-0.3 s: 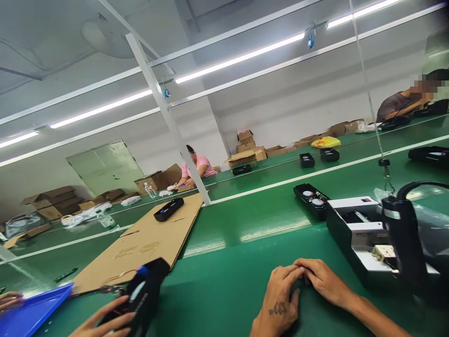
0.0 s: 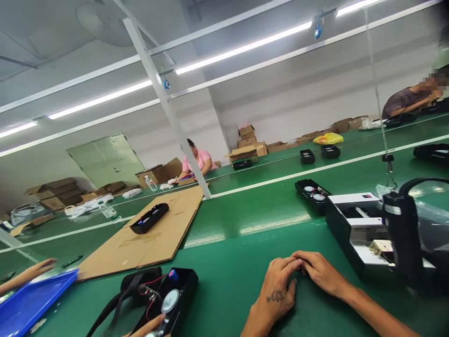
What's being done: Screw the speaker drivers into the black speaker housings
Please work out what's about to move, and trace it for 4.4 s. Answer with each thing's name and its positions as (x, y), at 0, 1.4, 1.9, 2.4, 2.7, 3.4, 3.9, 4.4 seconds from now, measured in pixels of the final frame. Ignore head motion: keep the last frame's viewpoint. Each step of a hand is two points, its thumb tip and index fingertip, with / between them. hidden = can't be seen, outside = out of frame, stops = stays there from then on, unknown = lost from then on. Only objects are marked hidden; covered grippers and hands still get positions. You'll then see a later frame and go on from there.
black speaker housing with two drivers: (165, 301) hidden (280, 336) outside outside outside outside outside
right hand: (299, 259)/(294, 269) (281, 311)/(265, 273) outside/(309, 309) outside/(392, 331) outside outside outside outside

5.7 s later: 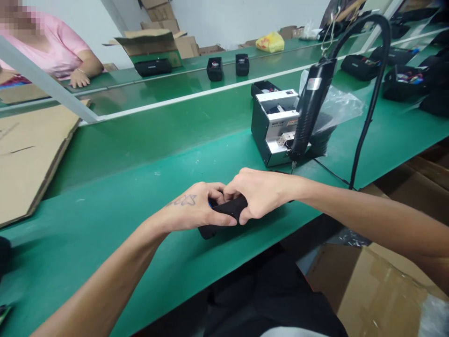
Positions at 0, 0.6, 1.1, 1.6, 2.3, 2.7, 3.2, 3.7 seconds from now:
left hand: (237, 223)/(218, 219) (237, 221)/(222, 220) (239, 220)/(222, 221) (237, 220)/(222, 221) (239, 221)/(222, 222) (237, 221)/(222, 219) (238, 220)/(222, 220) (242, 222)/(231, 224)
right hand: (242, 222)/(236, 211) (239, 223)/(233, 211) (239, 217)/(231, 212) (240, 221)/(226, 210) (239, 221)/(236, 211) (240, 223)/(240, 208) (239, 220)/(242, 209) (240, 220)/(232, 214)

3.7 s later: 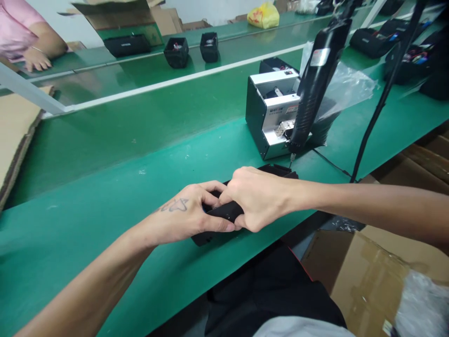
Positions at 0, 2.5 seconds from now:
black speaker housing with two drivers: (235, 208) (241, 220)
left hand: (239, 226)/(227, 227) (235, 237)/(231, 242)

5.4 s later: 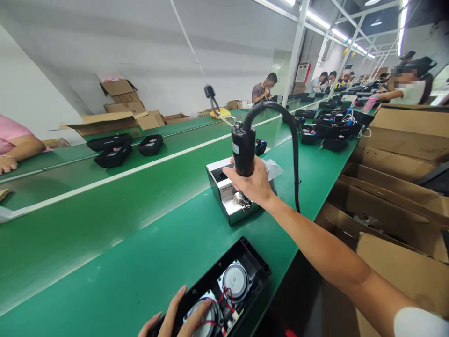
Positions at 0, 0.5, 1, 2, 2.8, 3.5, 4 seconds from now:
black electric screwdriver: (244, 159) (271, 194) (320, 226) (289, 257) (296, 278) (251, 155) (248, 162)
right hand: (222, 170)/(231, 167) (247, 208)/(249, 194) (269, 253)/(276, 228) (219, 318)/(226, 280) (229, 334)/(234, 288) (227, 170)/(236, 163) (224, 172)/(235, 168)

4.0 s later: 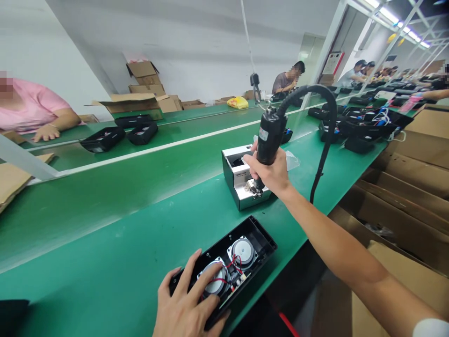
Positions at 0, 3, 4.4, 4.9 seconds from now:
black electric screwdriver: (268, 148) hidden (275, 168) (275, 168)

